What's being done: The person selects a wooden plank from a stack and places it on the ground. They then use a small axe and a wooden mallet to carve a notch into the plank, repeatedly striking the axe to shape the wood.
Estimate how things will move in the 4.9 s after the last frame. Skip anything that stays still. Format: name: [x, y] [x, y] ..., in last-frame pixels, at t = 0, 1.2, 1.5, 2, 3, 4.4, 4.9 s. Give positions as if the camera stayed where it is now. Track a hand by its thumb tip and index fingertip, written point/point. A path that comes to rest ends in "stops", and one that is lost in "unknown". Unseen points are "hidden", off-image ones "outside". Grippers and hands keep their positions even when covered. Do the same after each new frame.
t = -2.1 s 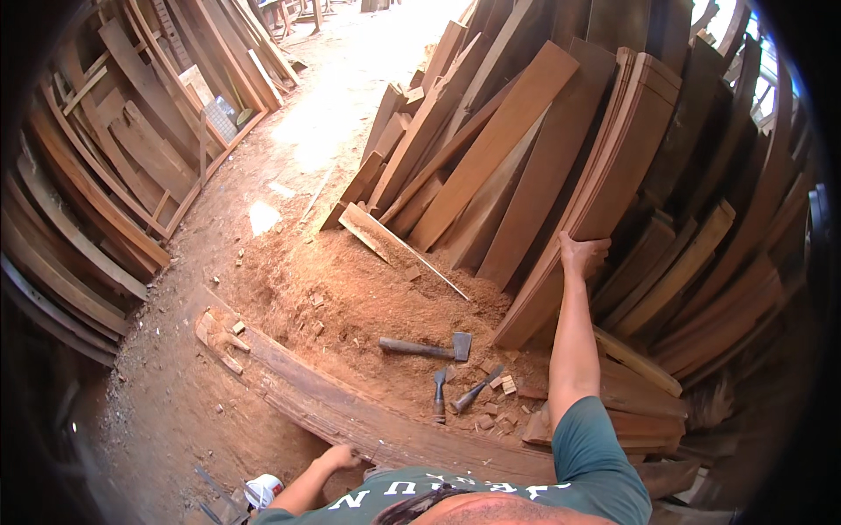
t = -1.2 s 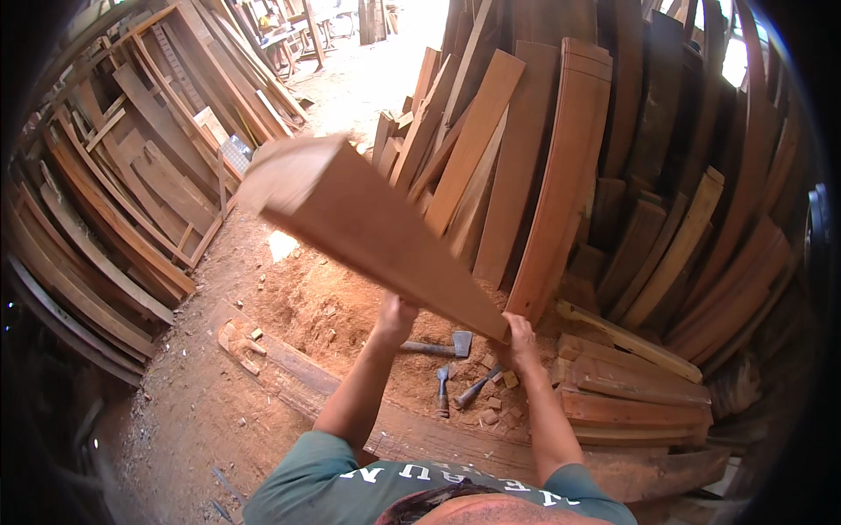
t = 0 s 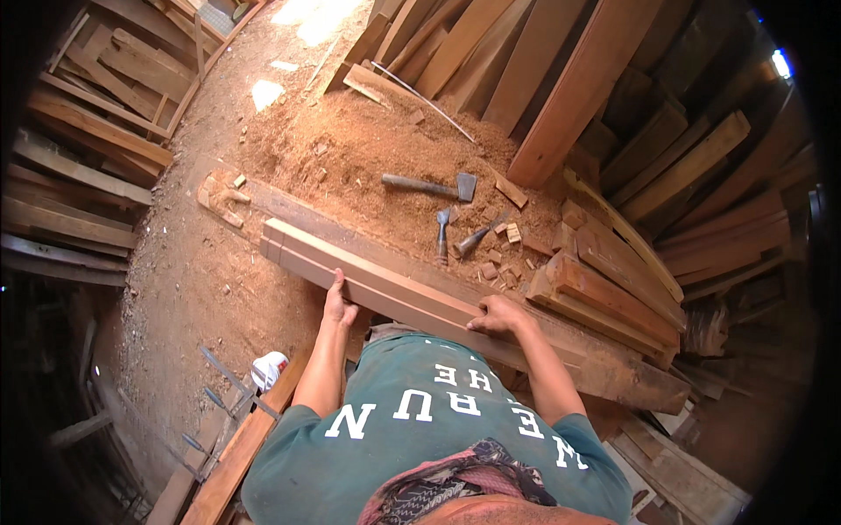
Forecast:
reddish grooved wooden plank: [405, 297] [423, 281] [414, 282] [356, 272] [375, 279] stops
small axe with dark handle: [435, 188] [435, 188] [435, 188] [435, 188] [435, 188] [518, 282] [565, 379]
chisel with round wooden handle: [478, 236] [478, 236] [478, 236] [478, 236] [454, 242] [346, 215] [380, 294]
left hand: [336, 269]/[349, 268] [413, 283]/[419, 265] [403, 279]/[406, 273] [309, 259]/[317, 241] [386, 225]/[398, 203] [354, 226]/[357, 214] [384, 306]/[387, 292]
right hand: [470, 327]/[483, 316] [518, 335]/[522, 320] [512, 336]/[515, 324] [420, 312]/[425, 297] [455, 236]/[456, 236] [486, 289]/[486, 296] [571, 354]/[560, 362]

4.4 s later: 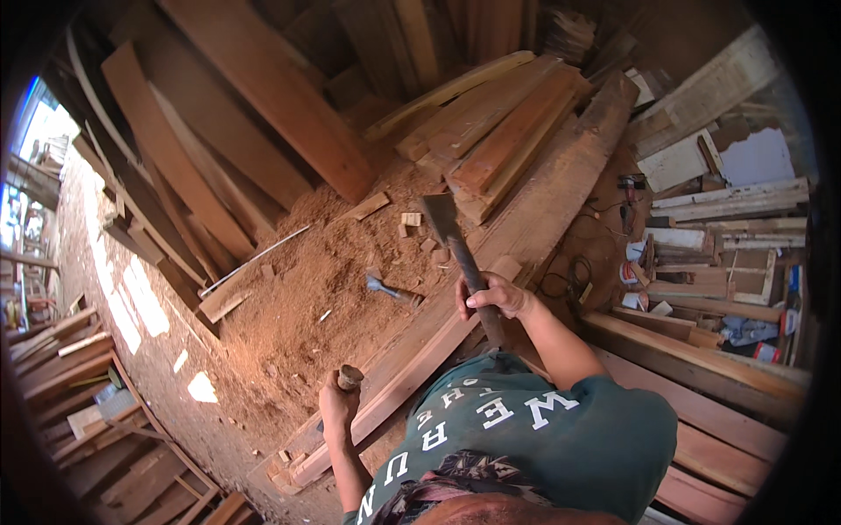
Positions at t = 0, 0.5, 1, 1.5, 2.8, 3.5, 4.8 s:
small axe with dark handle: [464, 259] [577, 226] [566, 288] [547, 392] [494, 448] [460, 380] [463, 365]
chisel with round wooden handle: [346, 386] [430, 384] [460, 331] [454, 320] [446, 291] [462, 247] [478, 217]
left hand: [357, 381]/[347, 374] [442, 382]/[430, 373] [470, 337]/[454, 316] [467, 330]/[446, 311] [441, 305]/[445, 279] [487, 237]/[480, 232] [497, 207]/[493, 205]
right hand: [460, 292]/[466, 292] [552, 212]/[556, 224] [556, 297]/[562, 301] [536, 401]/[538, 405] [480, 445]/[483, 448] [446, 389]/[454, 380] [445, 380]/[457, 369]

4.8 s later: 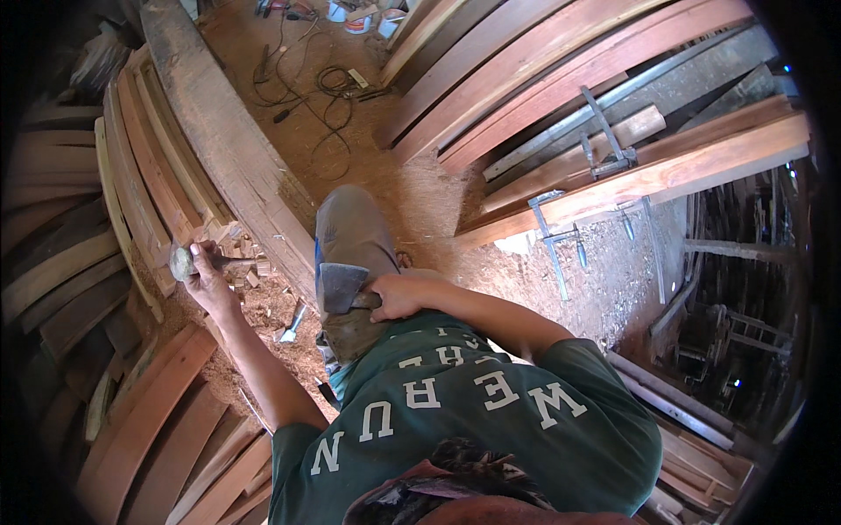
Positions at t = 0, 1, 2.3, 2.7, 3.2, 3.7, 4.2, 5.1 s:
small axe with dark handle: [361, 297] [353, 297] [375, 291] [367, 272] [260, 210] [266, 46] [127, 121] [369, 172]
chisel with round wooden handle: [208, 262] [219, 259] [233, 242] [231, 235] [252, 218] [252, 212] [246, 215] [281, 229]
left hand: [195, 246]/[197, 243] [201, 240]/[203, 238] [248, 235]/[234, 228] [251, 225]/[238, 220] [268, 200]/[260, 195] [274, 197]/[266, 197] [262, 198]/[260, 199] [296, 215]/[282, 215]
right hand: [373, 319]/[369, 295] [371, 320]/[366, 305] [380, 318]/[375, 301] [366, 297]/[364, 274] [280, 230]/[279, 210] [186, 154]/[205, 127] [119, 161]/[132, 133] [365, 201]/[363, 178]

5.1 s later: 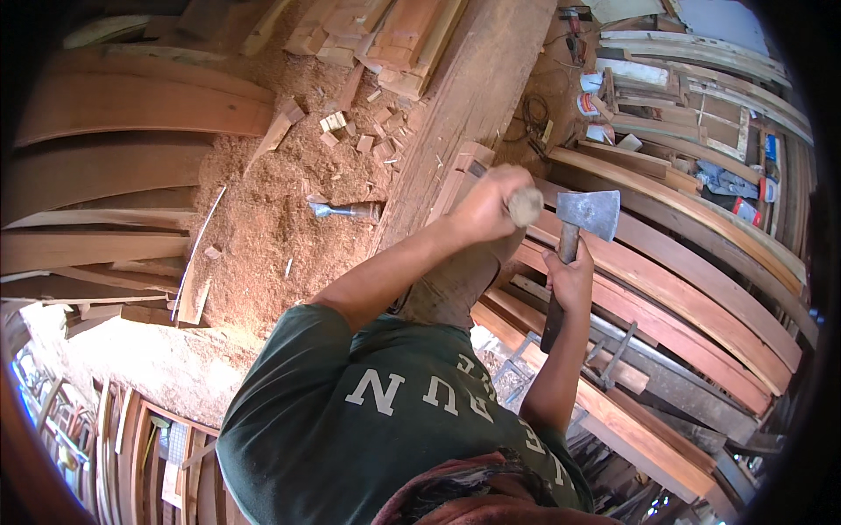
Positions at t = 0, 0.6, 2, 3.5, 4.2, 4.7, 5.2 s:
small axe with dark handle: [570, 243] [561, 250] [560, 205] [557, 195] [524, 193] [534, 196] [547, 192]
chisel with round wooden handle: [506, 193] [456, 135] [495, 176] [488, 169] [478, 165] [479, 167] [483, 162]
left hand: [528, 205]/[526, 193] [481, 152]/[478, 140] [528, 193]/[522, 181] [512, 177]/[512, 167] [511, 177]/[505, 163] [503, 175]/[497, 169] [509, 163]/[504, 160]
right hand: [547, 251]/[558, 236] [539, 258]/[550, 243] [543, 222]/[551, 209] [536, 203]/[547, 188] [522, 205]/[527, 189] [528, 221]/[533, 211] [528, 199]/[532, 186]

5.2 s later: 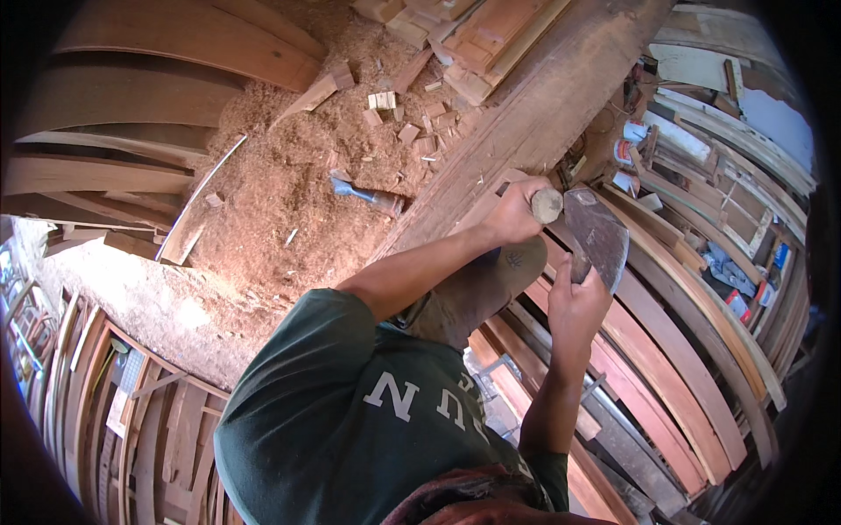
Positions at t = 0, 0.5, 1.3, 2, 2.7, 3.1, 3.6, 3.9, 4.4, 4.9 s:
reddish grooved wooden plank: [478, 211] [478, 211] [478, 211] [478, 211] [478, 211] [478, 211] [478, 211] [338, 369] [323, 315] [335, 314]
small axe with dark handle: [583, 256] [554, 238] [551, 230] [480, 317] [491, 417] [496, 419] [500, 406] stops
chisel with round wooden handle: [531, 201] [522, 198] [519, 196] [454, 213] [508, 384] [524, 405] [525, 388] [515, 389] [516, 373] [510, 381]
left hand: [555, 211]/[552, 206] [554, 218]/[552, 206] [550, 219]/[552, 208] [459, 235]/[462, 216] [487, 391]/[503, 377] [501, 408]/[514, 400] [508, 393]/[520, 388] [503, 394]/[511, 390] [510, 376]/[513, 373] [507, 383]/[510, 383]
right hand: [567, 260]/[574, 249] [554, 258]/[564, 241] [551, 255]/[560, 243] [464, 337]/[477, 322] [450, 390]/[463, 366] [461, 389]/[477, 370] [420, 365]/[420, 358] [347, 392]/[340, 403] [315, 354]/[272, 352] [322, 343]/[297, 339]

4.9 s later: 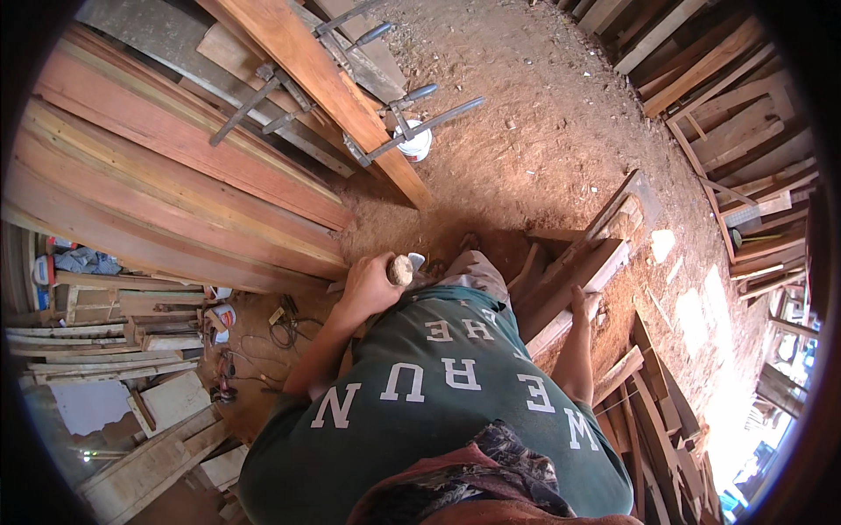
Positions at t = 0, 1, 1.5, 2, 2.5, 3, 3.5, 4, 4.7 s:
reddish grooved wooden plank: [549, 322] [610, 274] stops
small axe with dark handle: [417, 266] [464, 284] [546, 269] [586, 319] [598, 350] [596, 360] [613, 357] [746, 378] [744, 378]
chisel with round wooden handle: [397, 273] [421, 261] [453, 221] [597, 194] [679, 245] [659, 267] [653, 271] [648, 261] [643, 268]
left hand: [403, 278]/[394, 258] [436, 277]/[430, 255] [480, 239]/[467, 217] [624, 221]/[609, 204] [680, 269]/[680, 258] [655, 281]/[657, 275] [646, 287]/[653, 275] [641, 275]/[646, 269] [642, 288]/[646, 270]
right hand: [574, 286]/[592, 293] [457, 306]/[453, 272] [530, 289]/[539, 276] [574, 319]/[575, 320] [599, 346]/[595, 341] [597, 352]/[595, 352] [611, 350]/[612, 350] [748, 386]/[751, 379] [730, 350]/[741, 349]

